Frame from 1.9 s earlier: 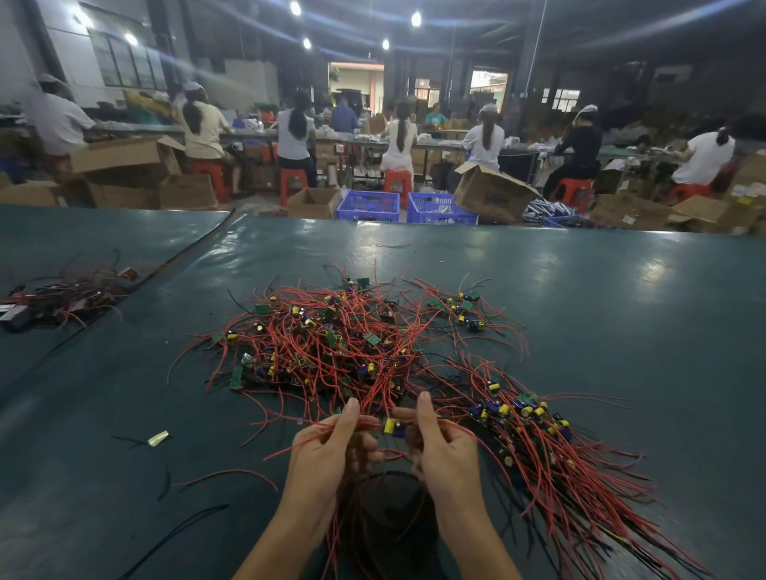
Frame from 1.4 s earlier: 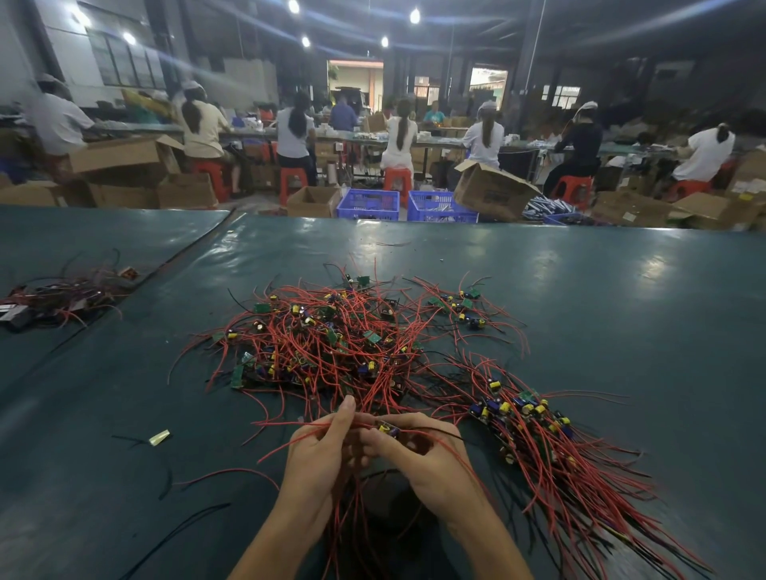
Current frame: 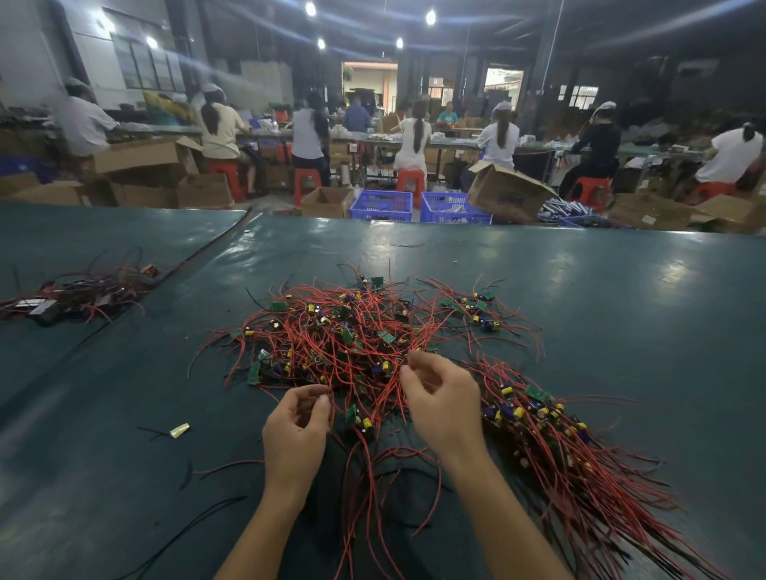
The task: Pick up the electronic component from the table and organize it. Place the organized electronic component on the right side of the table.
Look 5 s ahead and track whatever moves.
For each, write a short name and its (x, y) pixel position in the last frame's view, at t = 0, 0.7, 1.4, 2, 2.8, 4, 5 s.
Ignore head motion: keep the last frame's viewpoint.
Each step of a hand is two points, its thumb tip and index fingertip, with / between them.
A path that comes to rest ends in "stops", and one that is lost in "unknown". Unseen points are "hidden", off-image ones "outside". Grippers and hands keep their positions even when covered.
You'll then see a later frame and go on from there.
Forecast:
small circuit board with red wires: hidden hidden hidden (343, 383) (359, 423) (349, 431) (346, 428)
left hand: (323, 396)/(329, 391) (321, 395)/(329, 397) (359, 398)/(360, 409) (348, 397)/(345, 372) (387, 413)/(390, 423) (376, 419)/(375, 450) (371, 414)/(359, 446)
right hand: (403, 366)/(407, 350) (355, 372)/(361, 381) (361, 459)/(369, 462) (420, 425)/(415, 413) (383, 415)/(377, 410) (405, 406)/(386, 403) (441, 400)/(427, 386)

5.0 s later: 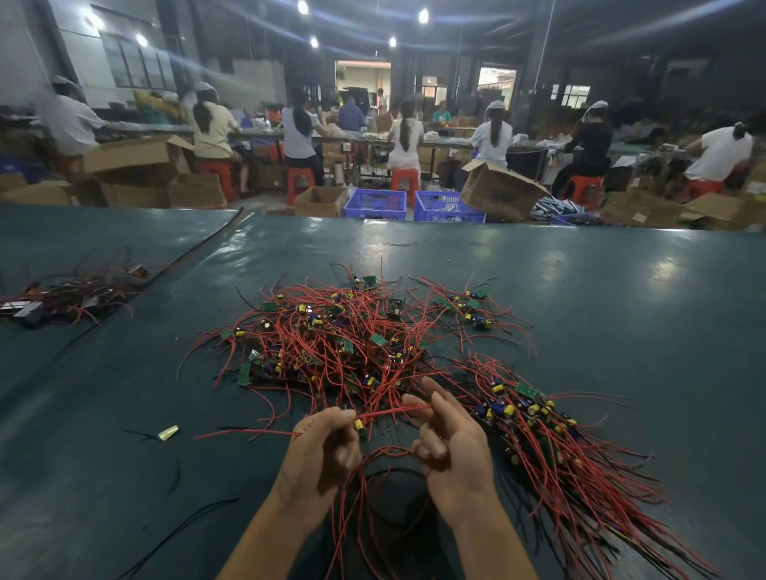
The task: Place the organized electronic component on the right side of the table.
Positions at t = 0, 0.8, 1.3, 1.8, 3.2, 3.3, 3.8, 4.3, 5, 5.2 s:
small circuit board with red wires: (335, 428) (323, 403) (362, 439) (349, 436) (339, 431) (339, 430) (332, 423) (380, 417) (384, 406) (384, 403)
left hand: (360, 413)/(348, 446) (318, 378)/(325, 418) unknown
right hand: (432, 398)/(417, 385) (470, 382)/(423, 380) (369, 415)/(357, 434) (374, 410)/(361, 424) (429, 401)/(418, 396) (429, 401)/(419, 395) (388, 404)/(376, 419) (399, 399)/(395, 417) (394, 397)/(382, 414) (390, 398)/(382, 405)

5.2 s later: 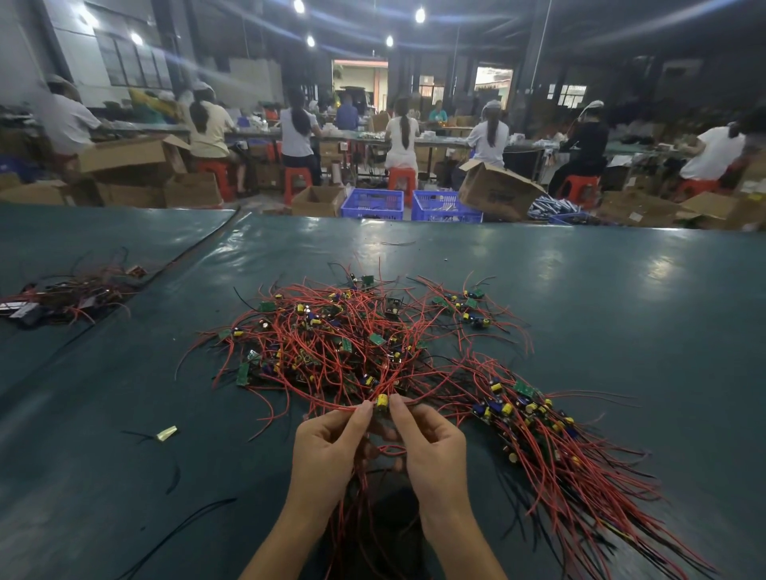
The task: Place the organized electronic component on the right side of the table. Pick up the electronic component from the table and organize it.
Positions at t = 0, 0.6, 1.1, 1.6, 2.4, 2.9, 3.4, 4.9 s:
small circuit board with red and black wires: hidden hidden (336, 425) (339, 429) (349, 388) (369, 438) (377, 417) (363, 431)
left hand: (370, 405)/(385, 412) (354, 415)/(362, 406) (355, 425)/(341, 398) (356, 425)/(347, 409) (342, 401)/(340, 369) (365, 424)/(356, 405) (388, 428)/(391, 428) (392, 424)/(394, 457)
right hand: (389, 396)/(381, 404) (489, 346)/(504, 331) (424, 385)/(438, 360) (351, 450)/(360, 418) (371, 428)/(362, 403) (374, 410)/(364, 415) (394, 403)/(397, 412) (440, 394)/(436, 399)

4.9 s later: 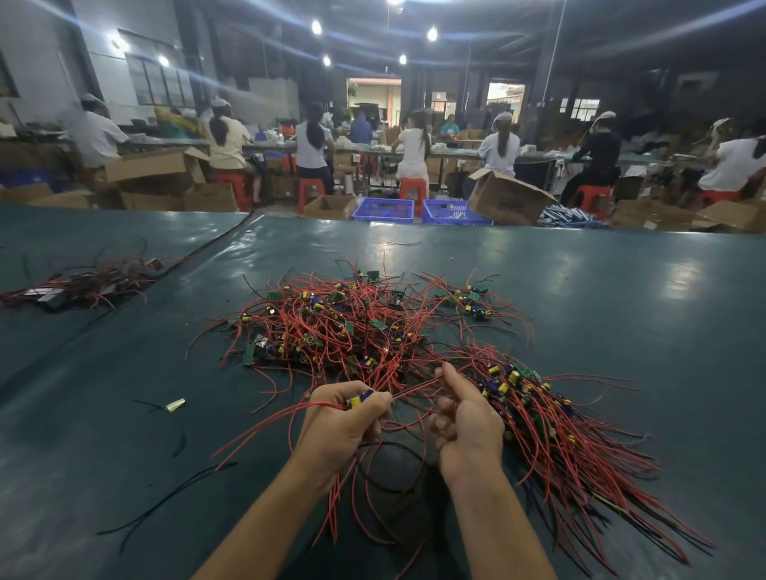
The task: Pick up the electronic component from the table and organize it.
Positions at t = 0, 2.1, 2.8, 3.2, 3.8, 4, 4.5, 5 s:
small circuit board with red and black wires: (359, 399) (368, 412) (351, 384) (354, 400) (354, 405) (360, 404) (360, 389) (392, 381)
left hand: (386, 394)/(386, 420) (363, 393)/(362, 423) (375, 373)/(394, 389) (378, 394)/(382, 408) (382, 398)/(385, 415) (391, 398)/(392, 416) (388, 384)/(392, 385) (386, 384)/(388, 366)
right hand: (435, 368)/(431, 373) (375, 393)/(363, 396) (376, 383)/(365, 385) (390, 379)/(385, 378) (457, 368)/(448, 367) (467, 367)/(462, 368) (385, 374)/(375, 374) (396, 374)/(382, 384)

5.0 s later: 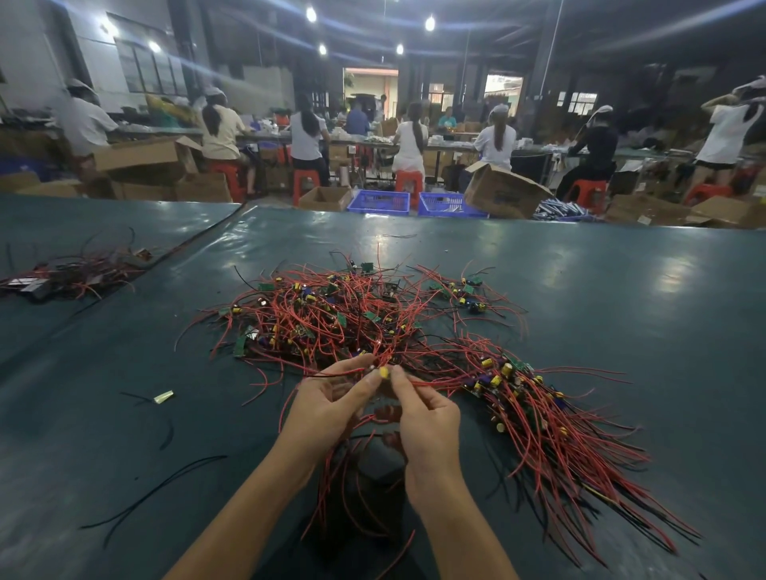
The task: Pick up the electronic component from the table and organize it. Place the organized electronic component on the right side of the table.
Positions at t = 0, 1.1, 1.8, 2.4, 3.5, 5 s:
small circuit board with red and black wires: (383, 373) (490, 370) stops
small circuit board with red wires: hidden (357, 371) (400, 360) (364, 369) (362, 390) (349, 388)
left hand: (377, 376)/(379, 358) (363, 380)/(365, 354) (386, 370)/(389, 396) (353, 346)/(390, 391) (375, 374)/(384, 396) (369, 380)/(369, 408)
right hand: (388, 366)/(373, 376) (383, 367)/(372, 378) (406, 356)/(402, 350) (369, 370)/(358, 360) (372, 375)/(364, 373) (431, 358)/(423, 358)

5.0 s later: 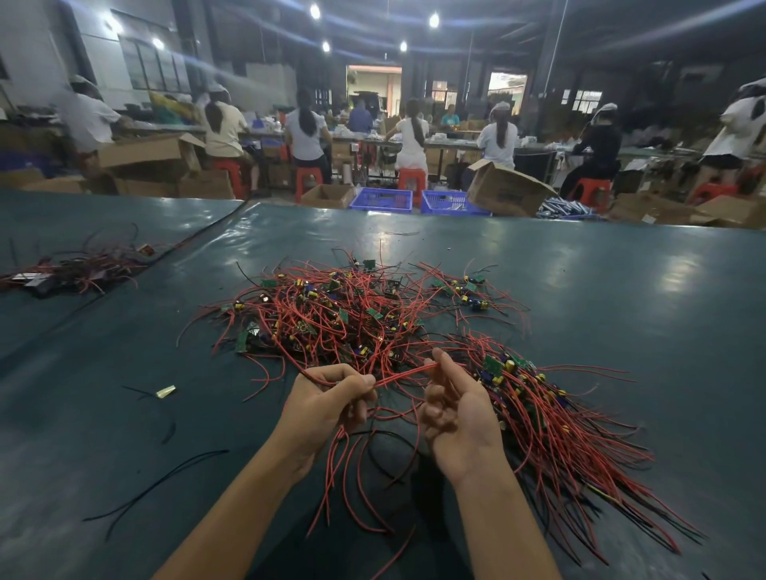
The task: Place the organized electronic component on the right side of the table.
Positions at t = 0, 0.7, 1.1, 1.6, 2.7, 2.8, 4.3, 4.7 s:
small circuit board with red wires: (352, 384) (354, 359) (326, 342) (346, 386) (343, 392) (344, 388) (367, 391) (351, 375)
left hand: (371, 376)/(372, 403) (363, 365)/(371, 362) (318, 335)/(342, 358) (353, 362)/(346, 398) (374, 368)/(377, 401) (376, 372)/(382, 407) (385, 358)/(403, 380) unknown
right hand: (434, 354)/(425, 354) (453, 358)/(442, 352) (488, 347)/(433, 343) (367, 368)/(353, 384) (371, 377)/(361, 379) (371, 377)/(362, 375) (387, 351)/(360, 377) (381, 350)/(360, 388)

